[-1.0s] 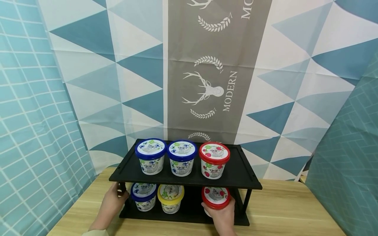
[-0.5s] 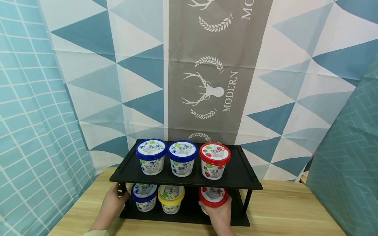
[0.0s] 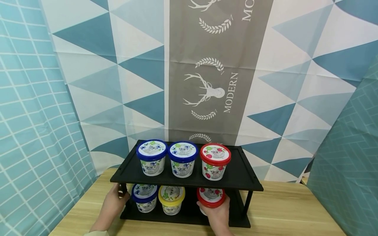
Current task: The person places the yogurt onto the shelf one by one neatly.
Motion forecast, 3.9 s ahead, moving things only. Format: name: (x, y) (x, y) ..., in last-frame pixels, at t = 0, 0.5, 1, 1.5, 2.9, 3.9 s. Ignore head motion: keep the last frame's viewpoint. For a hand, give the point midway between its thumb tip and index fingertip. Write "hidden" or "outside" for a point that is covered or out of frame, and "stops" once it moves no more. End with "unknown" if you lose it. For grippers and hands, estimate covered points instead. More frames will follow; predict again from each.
red-lidded yogurt cup: (211, 199) (207, 197) (204, 197) (201, 197) (199, 198) hidden
right hand: (207, 196) (203, 194) (200, 194) (197, 195) (195, 198) unknown

